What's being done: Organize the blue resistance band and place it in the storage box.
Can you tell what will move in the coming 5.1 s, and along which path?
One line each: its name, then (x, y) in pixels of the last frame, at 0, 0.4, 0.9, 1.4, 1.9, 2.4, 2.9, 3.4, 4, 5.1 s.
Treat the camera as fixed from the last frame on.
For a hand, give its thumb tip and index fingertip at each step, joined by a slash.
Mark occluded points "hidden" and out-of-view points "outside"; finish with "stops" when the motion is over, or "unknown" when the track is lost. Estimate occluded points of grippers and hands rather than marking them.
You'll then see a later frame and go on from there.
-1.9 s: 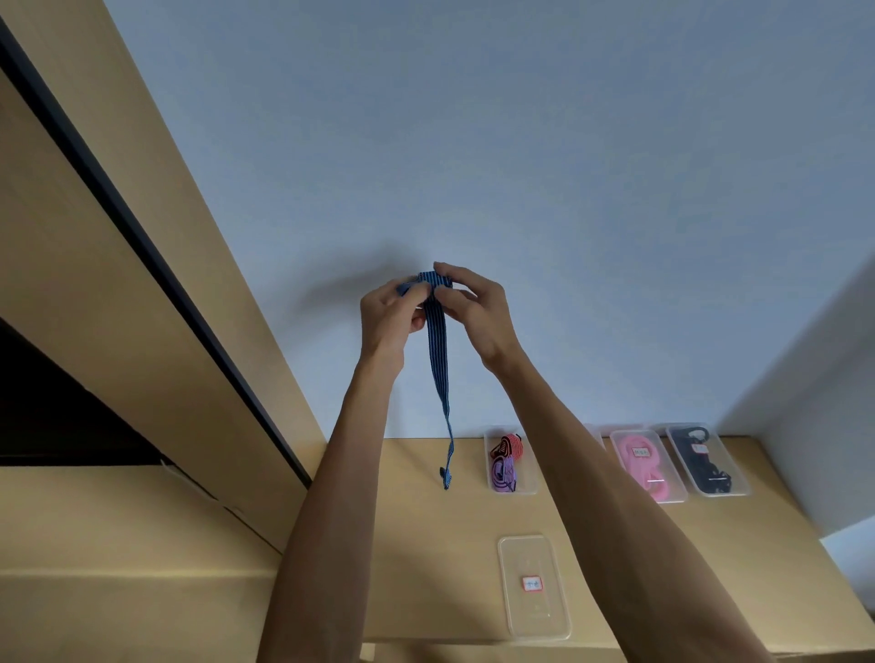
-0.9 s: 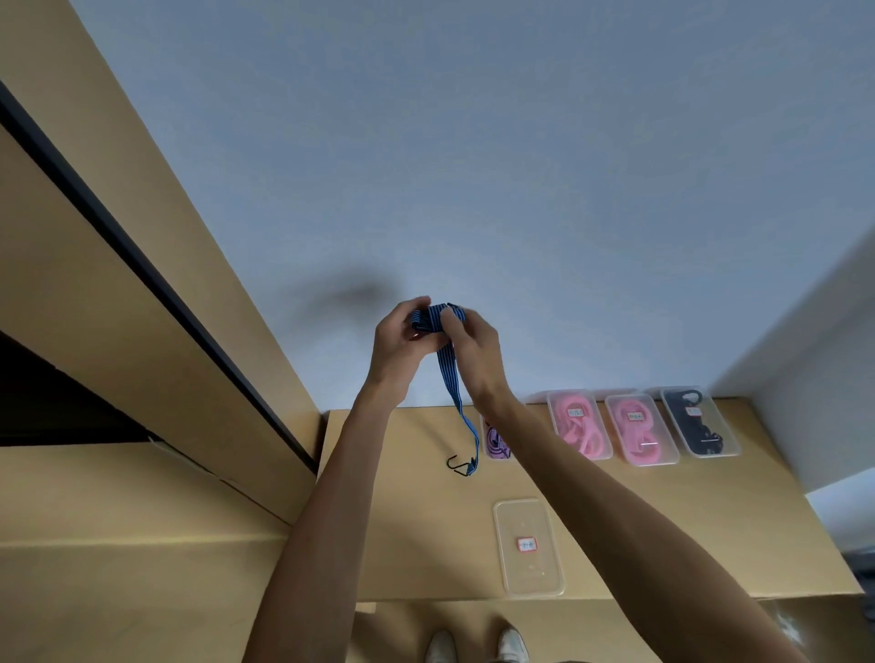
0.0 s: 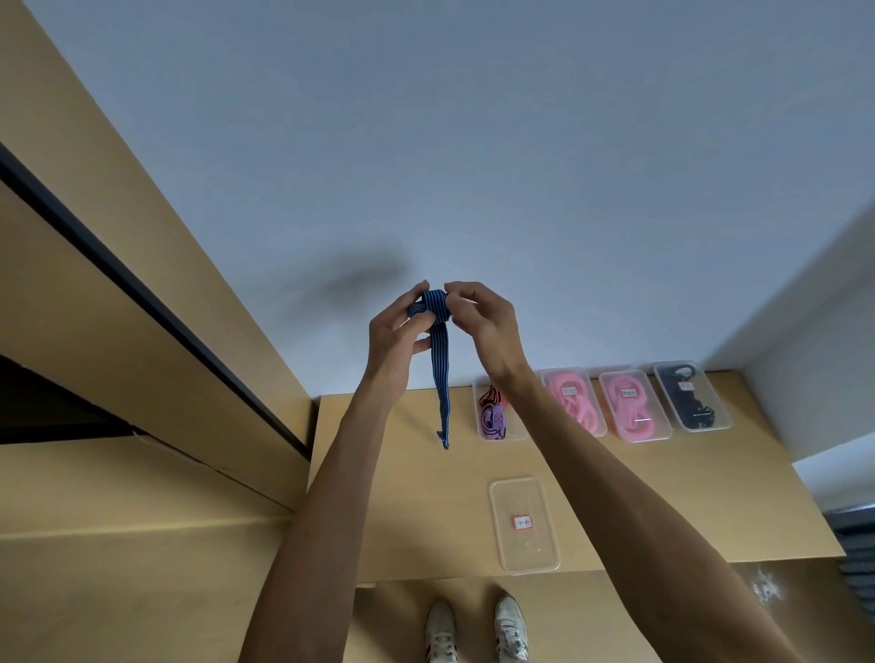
blue striped resistance band: (435, 308) (437, 296) (426, 303) (436, 301) (443, 292) (442, 278) (445, 275) (439, 284) (436, 289) (436, 298)
left hand: (434, 314)/(432, 288) (431, 313)/(437, 322) (431, 311)/(428, 292) (423, 315)/(437, 319) (425, 314)/(436, 314) (419, 297)/(437, 300) (435, 304)/(440, 300) (424, 293)/(443, 306) (430, 300)/(431, 289) (433, 307)/(440, 298)
right hand: (449, 302)/(444, 293) (450, 300)/(445, 286) (436, 295)/(434, 291) (447, 310)/(448, 286) (457, 306)/(457, 275) (450, 292)/(457, 267) (451, 284)/(460, 277) (445, 297)/(463, 284) (445, 290)/(441, 282) (437, 313)/(449, 278)

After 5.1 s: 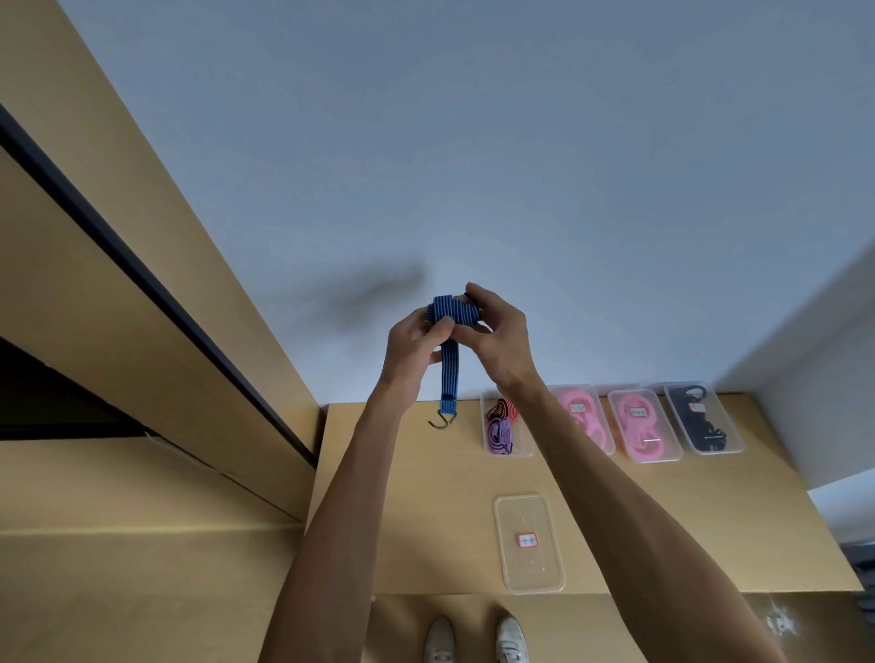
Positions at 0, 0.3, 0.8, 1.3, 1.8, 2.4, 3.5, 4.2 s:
blue striped resistance band: (451, 313) (451, 320) (456, 315) (423, 314) (426, 324) (436, 339) (454, 325) (457, 330)
left hand: (447, 322)/(455, 313) (460, 335)/(447, 301) (451, 327)/(466, 320) (425, 323)/(408, 306) (417, 328)/(418, 311) (431, 345)/(432, 320) (444, 323)/(450, 310) (460, 336)/(458, 311)
right hand: (452, 327)/(465, 293) (454, 307)/(448, 310) (452, 325)/(461, 296) (447, 355)/(449, 338) (436, 353)/(443, 327) (449, 340)/(453, 330) (483, 315)/(482, 315) (477, 318)/(478, 317)

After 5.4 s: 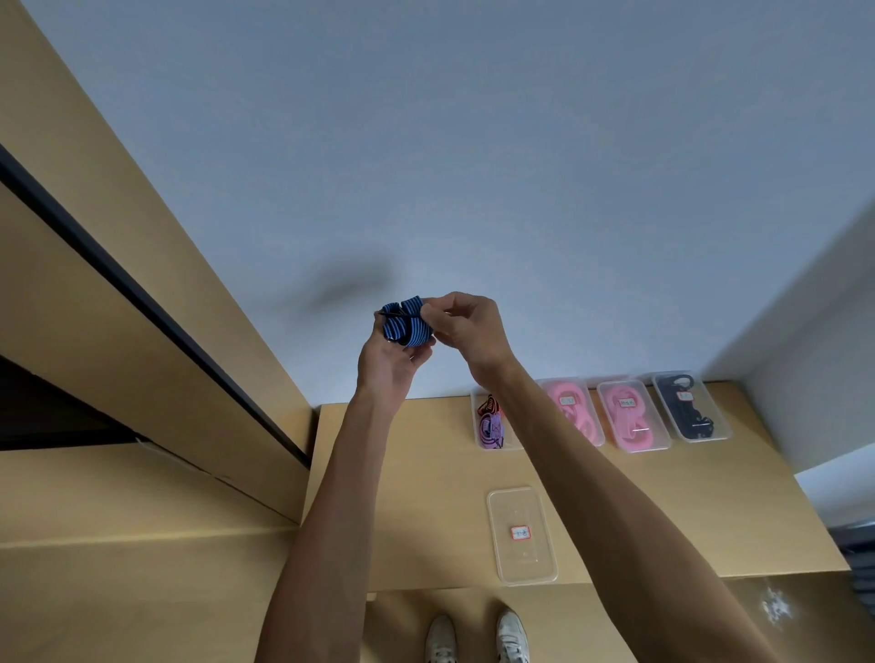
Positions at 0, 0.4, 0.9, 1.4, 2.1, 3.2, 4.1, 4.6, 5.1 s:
blue striped resistance band: (405, 323) (417, 315) (412, 318) (440, 332) (464, 356) (516, 405) (506, 420) stops
left hand: (385, 315)/(415, 316) (390, 303)/(414, 305) (392, 315)/(410, 310) (431, 337)/(431, 329) (448, 361)/(457, 342) (498, 416)/(492, 418) (495, 426)/(489, 408) stops
right hand: (427, 311)/(425, 315) (435, 313)/(432, 309) (432, 316)/(419, 327) (460, 322)/(458, 316) (463, 368)/(471, 344) (509, 407)/(521, 393) (515, 426)/(518, 426) stops

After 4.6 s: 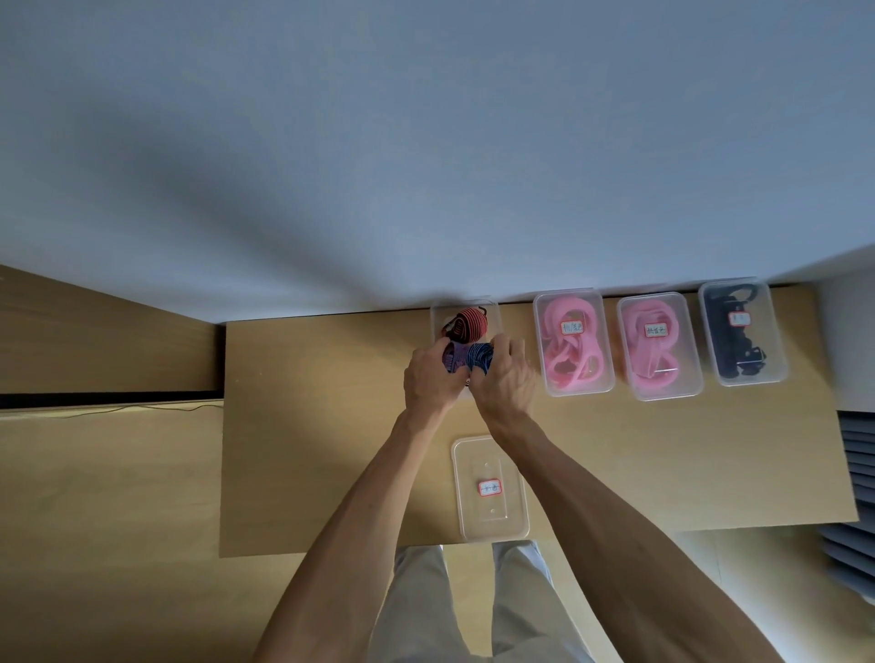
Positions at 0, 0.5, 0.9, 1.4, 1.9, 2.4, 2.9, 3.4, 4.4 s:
left hand: (463, 367)/(458, 352) (467, 364)/(459, 345) (466, 370)/(458, 356) (458, 366)/(454, 351) (456, 365)/(454, 349) (455, 363)/(431, 350) (457, 358)/(438, 345) (453, 363)/(439, 342) (454, 358)/(446, 348)
right hand: (483, 379)/(495, 356) (486, 371)/(491, 361) (485, 364)/(495, 353) (485, 370)/(487, 351) (473, 361)/(477, 357) (485, 362)/(482, 353) (470, 358)/(473, 354) (487, 361)/(482, 359) (477, 357)/(493, 340)

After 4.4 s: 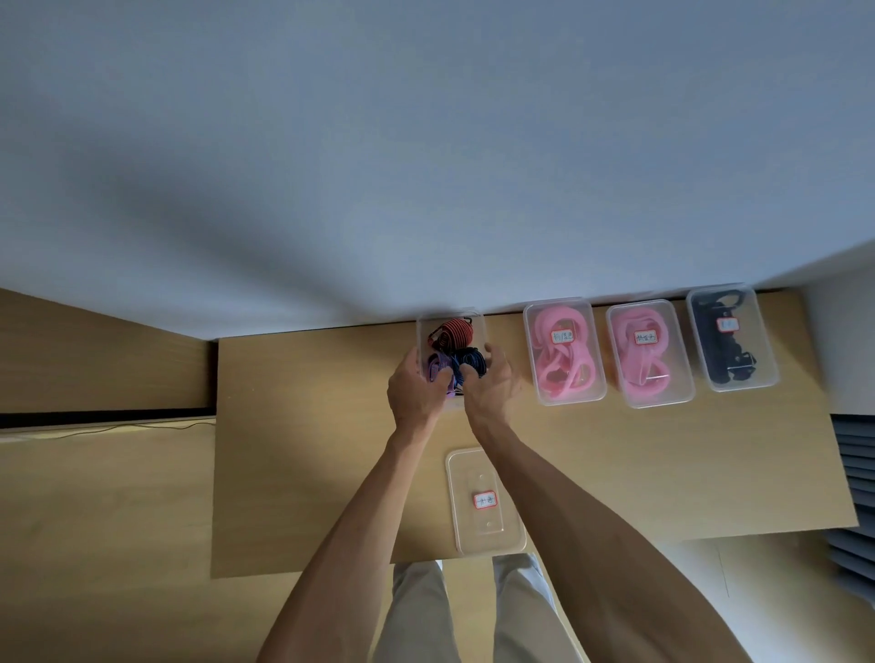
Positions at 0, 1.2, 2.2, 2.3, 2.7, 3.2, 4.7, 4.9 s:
clear plastic lid with label: (485, 500) (497, 490) (451, 362) (451, 361) (450, 367) stops
left hand: (445, 370)/(437, 360) (461, 446)/(452, 438) (410, 344)/(418, 338) (411, 343)/(419, 336) (416, 344)/(418, 348) (417, 407)/(424, 411) (451, 376)/(434, 362) (449, 376)/(432, 362)
right hand: (469, 368)/(484, 351) (536, 446)/(530, 432) (488, 333)/(481, 330) (489, 336)/(481, 330) (481, 340)/(482, 337) (487, 393)/(485, 388) (463, 380)/(475, 386) (470, 380)/(473, 386)

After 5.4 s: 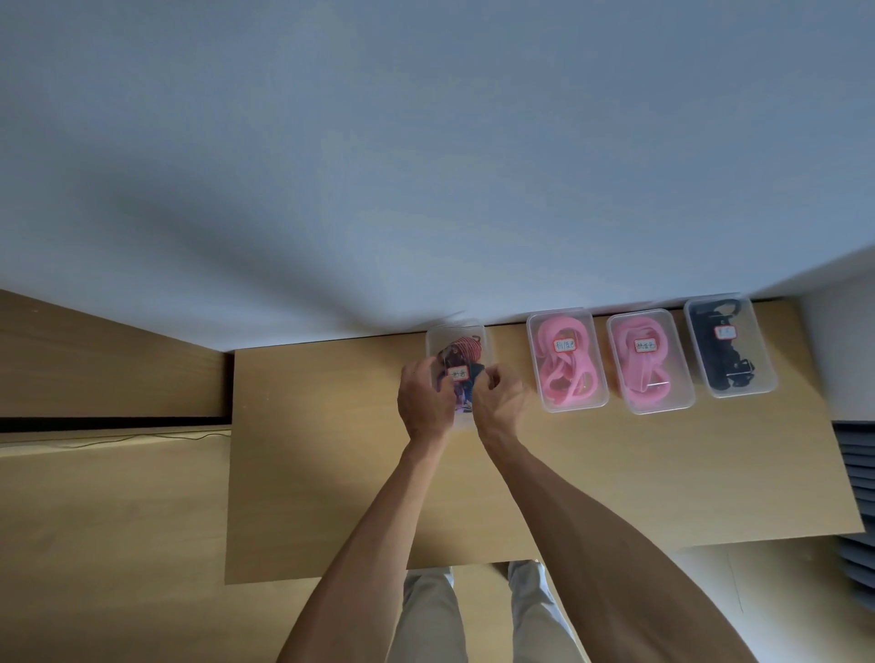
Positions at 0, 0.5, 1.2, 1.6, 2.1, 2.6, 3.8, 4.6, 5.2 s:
clear plastic lid with label: (458, 373) (434, 383) (395, 425) stops
left hand: (445, 379)/(438, 363) (407, 386)/(402, 376) (402, 409)/(399, 386) (451, 400)/(450, 382) (452, 405)/(449, 377) (450, 400)/(450, 383) (450, 406)/(459, 387) (450, 411)/(465, 389) (448, 395)/(452, 381)
right hand: (490, 383)/(482, 386) (465, 392)/(453, 393) (481, 405)/(481, 374) (475, 396)/(476, 376) (487, 374)/(483, 366) (485, 392)/(479, 397) (480, 399)/(479, 400) stops

